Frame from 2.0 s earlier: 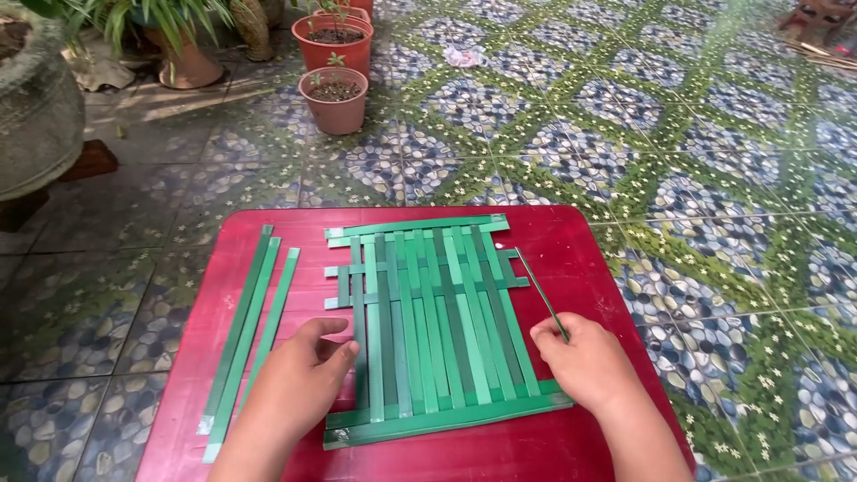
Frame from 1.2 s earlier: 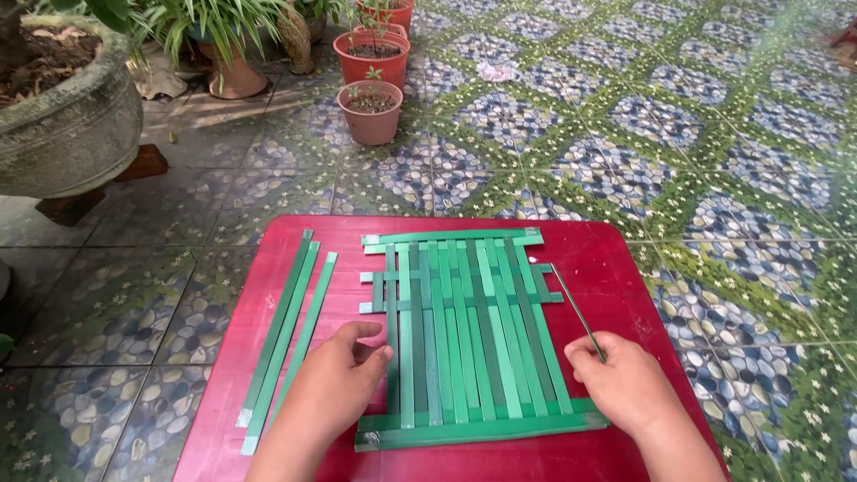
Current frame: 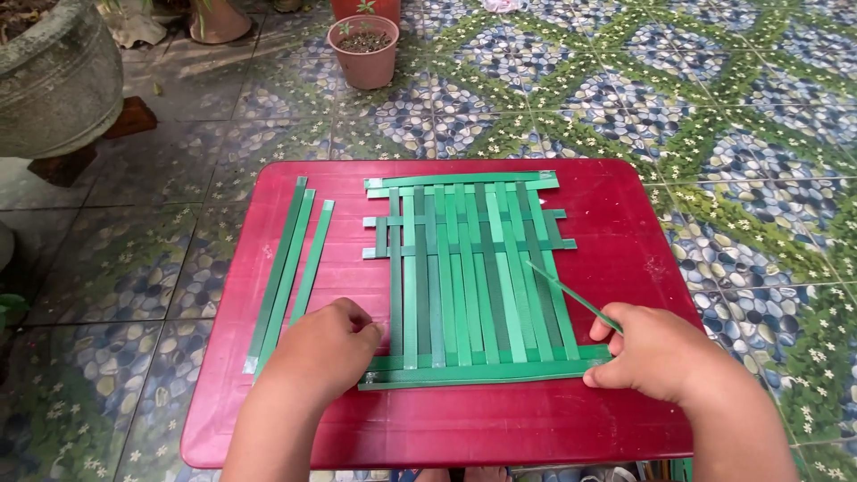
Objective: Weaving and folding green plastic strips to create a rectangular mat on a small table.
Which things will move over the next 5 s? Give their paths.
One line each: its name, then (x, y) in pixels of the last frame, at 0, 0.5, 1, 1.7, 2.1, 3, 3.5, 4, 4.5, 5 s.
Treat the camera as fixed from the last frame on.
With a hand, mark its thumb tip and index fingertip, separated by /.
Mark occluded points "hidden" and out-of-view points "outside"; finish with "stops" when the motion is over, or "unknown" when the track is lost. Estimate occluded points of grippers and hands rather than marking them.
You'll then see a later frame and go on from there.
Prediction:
woven green strip mat: (478, 276) (478, 275) (474, 261) (448, 247) (440, 252) stops
long green plastic strip: (589, 307) (591, 304) (609, 295) (537, 298) (750, 281) (672, 277) (652, 283) (618, 287) (629, 287) (597, 292)
left hand: (371, 328)/(370, 333) (373, 315)/(371, 340) (360, 275)/(366, 294) (477, 322)/(479, 304) (499, 342)/(487, 314) (489, 336)/(478, 307) (486, 334)/(477, 311) (437, 296)/(457, 282) (452, 307)/(461, 290) (447, 305)/(458, 289)
right hand: (588, 383)/(600, 348) (598, 377)/(601, 342) (606, 365)/(608, 340) (525, 374)/(535, 344) (674, 261)/(669, 225) (614, 264)/(599, 252) (603, 265)/(584, 259) (579, 269)/(562, 264) (574, 269)/(554, 265) (556, 273)/(537, 267)

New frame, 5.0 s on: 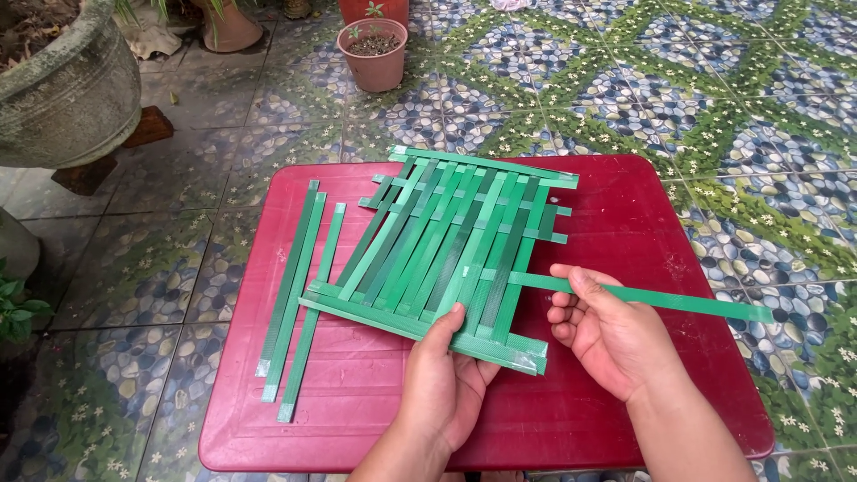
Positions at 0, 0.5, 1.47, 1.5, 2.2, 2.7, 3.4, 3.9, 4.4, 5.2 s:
woven green strip mat: (449, 249) (452, 250) (453, 251) (454, 254) (453, 253) (455, 254) (460, 257) (461, 257) (473, 259) (483, 260)
long green plastic strip: (616, 292) (622, 291) (627, 290) (626, 290) (628, 291) (611, 291) (591, 281) (568, 280) (565, 281) (545, 273)
left hand: (461, 306)/(472, 291) (472, 309)/(482, 289) (454, 306)/(470, 289) (454, 306)/(470, 289) (460, 313)/(466, 292) (438, 304)/(458, 285) (439, 309)/(456, 289) (435, 308)/(451, 284) (426, 302)/(441, 278) (433, 306)/(445, 283)
right hand: (573, 273)/(553, 267) (575, 276)/(547, 268) (572, 280)/(546, 271) (572, 280)/(546, 271) (572, 281)/(547, 271) (565, 283)/(541, 270) (606, 279)/(584, 270) (577, 282)/(574, 272) (580, 272)/(560, 263) (602, 273)/(574, 261)

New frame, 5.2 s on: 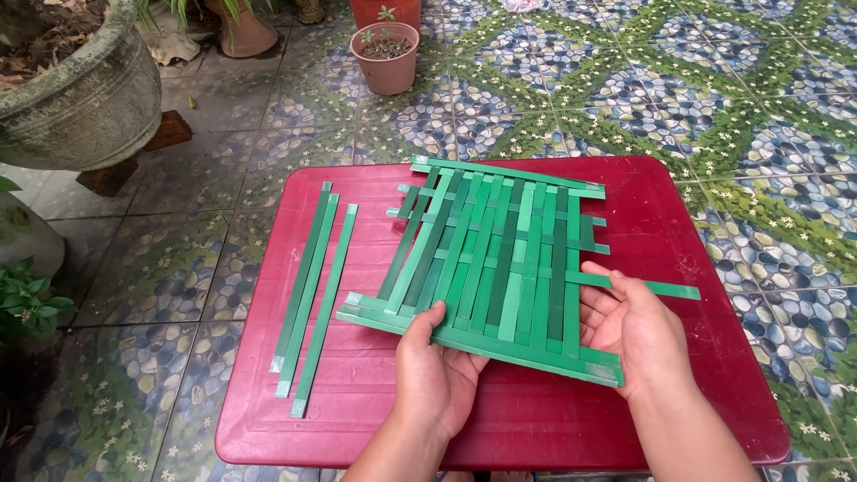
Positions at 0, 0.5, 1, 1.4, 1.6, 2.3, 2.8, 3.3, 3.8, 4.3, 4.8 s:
woven green strip mat: (491, 261) (494, 261) (494, 260) (492, 257) (493, 258) (492, 258) (491, 260) (490, 251) (489, 227) stops
long green plastic strip: (554, 274) (533, 272) (515, 269) (507, 254) (506, 256) (494, 249) (476, 275) (471, 269) (463, 262) stops
left hand: (442, 306)/(454, 284) (452, 307)/(462, 282) (432, 302)/(444, 278) (432, 302)/(445, 278) (433, 302)/(444, 277) (435, 303)/(447, 278) (450, 306)/(453, 284) (460, 307)/(458, 275) (459, 306)/(467, 279) (455, 303)/(463, 275) (449, 299)/(459, 273)
right hand: (612, 275)/(584, 263) (581, 278)/(562, 276) (583, 280)/(546, 279) (626, 264)/(607, 270) (626, 257)/(619, 260) (594, 290)/(585, 283) (586, 311)/(575, 305) (577, 313)/(569, 303) stops

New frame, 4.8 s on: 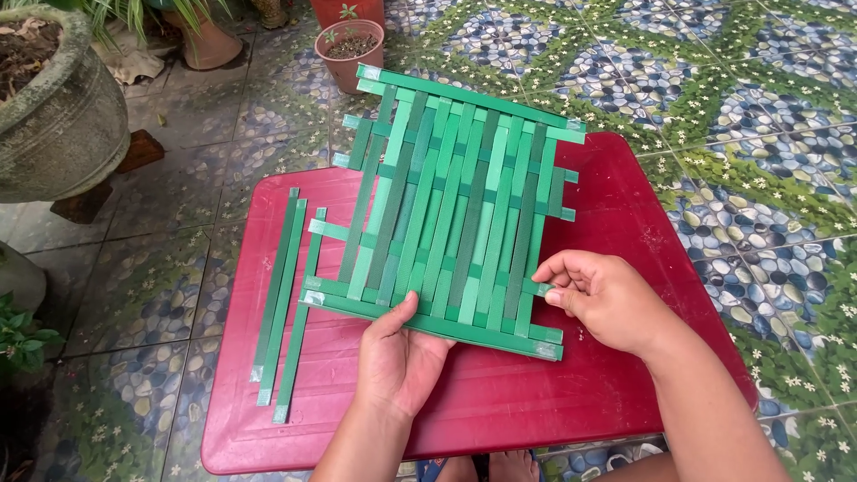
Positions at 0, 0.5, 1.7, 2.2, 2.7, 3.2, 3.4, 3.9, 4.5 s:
woven green strip mat: (450, 214) (449, 214) (432, 186) (451, 184) (503, 179) (491, 163) (495, 161) (479, 158) (448, 154)
long green plastic strip: (431, 257) (430, 261) (414, 254) (425, 256) (456, 240) (440, 251) (442, 248) (438, 250) (427, 245)
left hand: (417, 292)/(428, 266) (416, 292)/(428, 262) (399, 290)/(413, 255) (415, 297)/(425, 256) (471, 310)/(462, 296) (470, 312)/(470, 287) (469, 310)/(470, 290) (458, 303)/(460, 280) (444, 298)/(445, 287)
right hand: (549, 295)/(535, 284) (547, 298)/(534, 289) (526, 285)/(514, 272) (526, 275)/(511, 261) (541, 271)/(538, 237) (534, 279)/(530, 254) (536, 279)/(531, 254) (552, 268)/(532, 246) (550, 262)/(540, 251)

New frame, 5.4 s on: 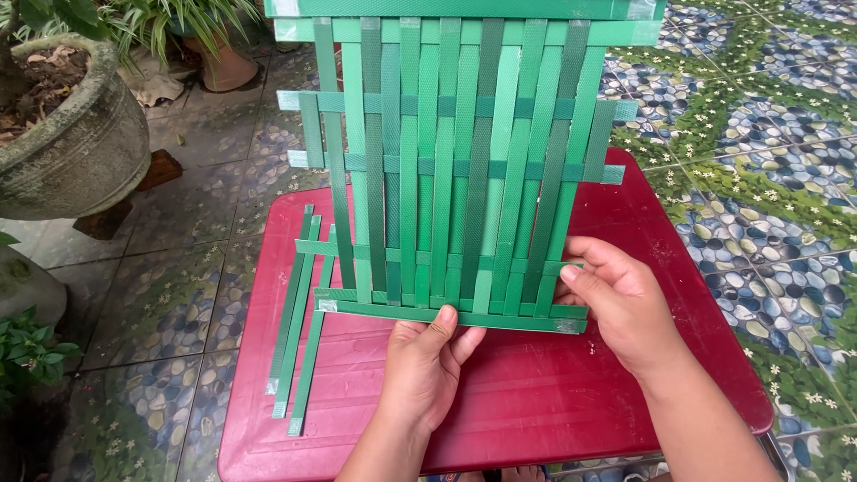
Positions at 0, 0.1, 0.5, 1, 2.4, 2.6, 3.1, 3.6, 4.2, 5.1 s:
woven green strip mat: (455, 166) (452, 164) (454, 167) (459, 172) (456, 175) (469, 172) (467, 172) (468, 170) (487, 184) (515, 190)
long green plastic strip: (439, 258) (438, 259) (437, 258) (439, 259) (449, 258) (446, 263) (446, 262) (445, 262) (460, 267) (476, 272)
left hand: (454, 309)/(446, 329) (452, 309)/(453, 306) (453, 308)/(454, 306) (455, 310)/(455, 290) (453, 307)/(453, 324) (461, 311)/(459, 314) (459, 309)/(457, 317) (458, 309)/(448, 333) (465, 315)/(468, 306) (475, 321)/(473, 295)
right hand: (563, 270)/(547, 245) (566, 270)/(547, 246) (567, 274)/(547, 245) (555, 273)/(551, 266) (577, 271)/(566, 273) (570, 273)/(560, 275) (571, 273)/(559, 271) (576, 269)/(562, 261) (619, 246)/(600, 221) (649, 223)/(643, 225)

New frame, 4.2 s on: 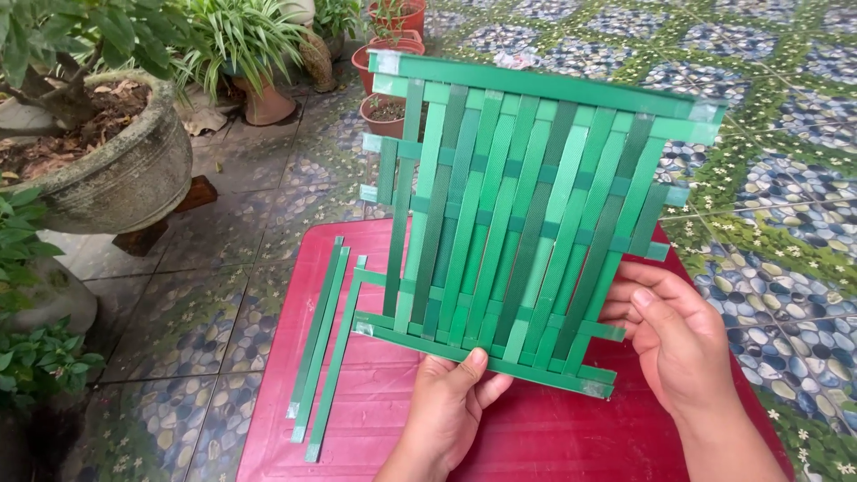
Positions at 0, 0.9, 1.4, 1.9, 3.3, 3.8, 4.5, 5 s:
woven green strip mat: (512, 228) (538, 235) (532, 234) (519, 233) (529, 237) (529, 235) (530, 237) (517, 225)
long green plastic strip: (482, 304) (497, 310) (495, 309) (487, 302) (521, 249) (521, 245) (523, 249) (496, 276)
right hand: (638, 295)/(619, 270) (667, 275)/(661, 276) (647, 286)/(640, 288) (583, 342)/(592, 361) (641, 290)/(635, 290) (646, 284)/(666, 308) (640, 285)/(659, 302) (605, 304)/(597, 309)

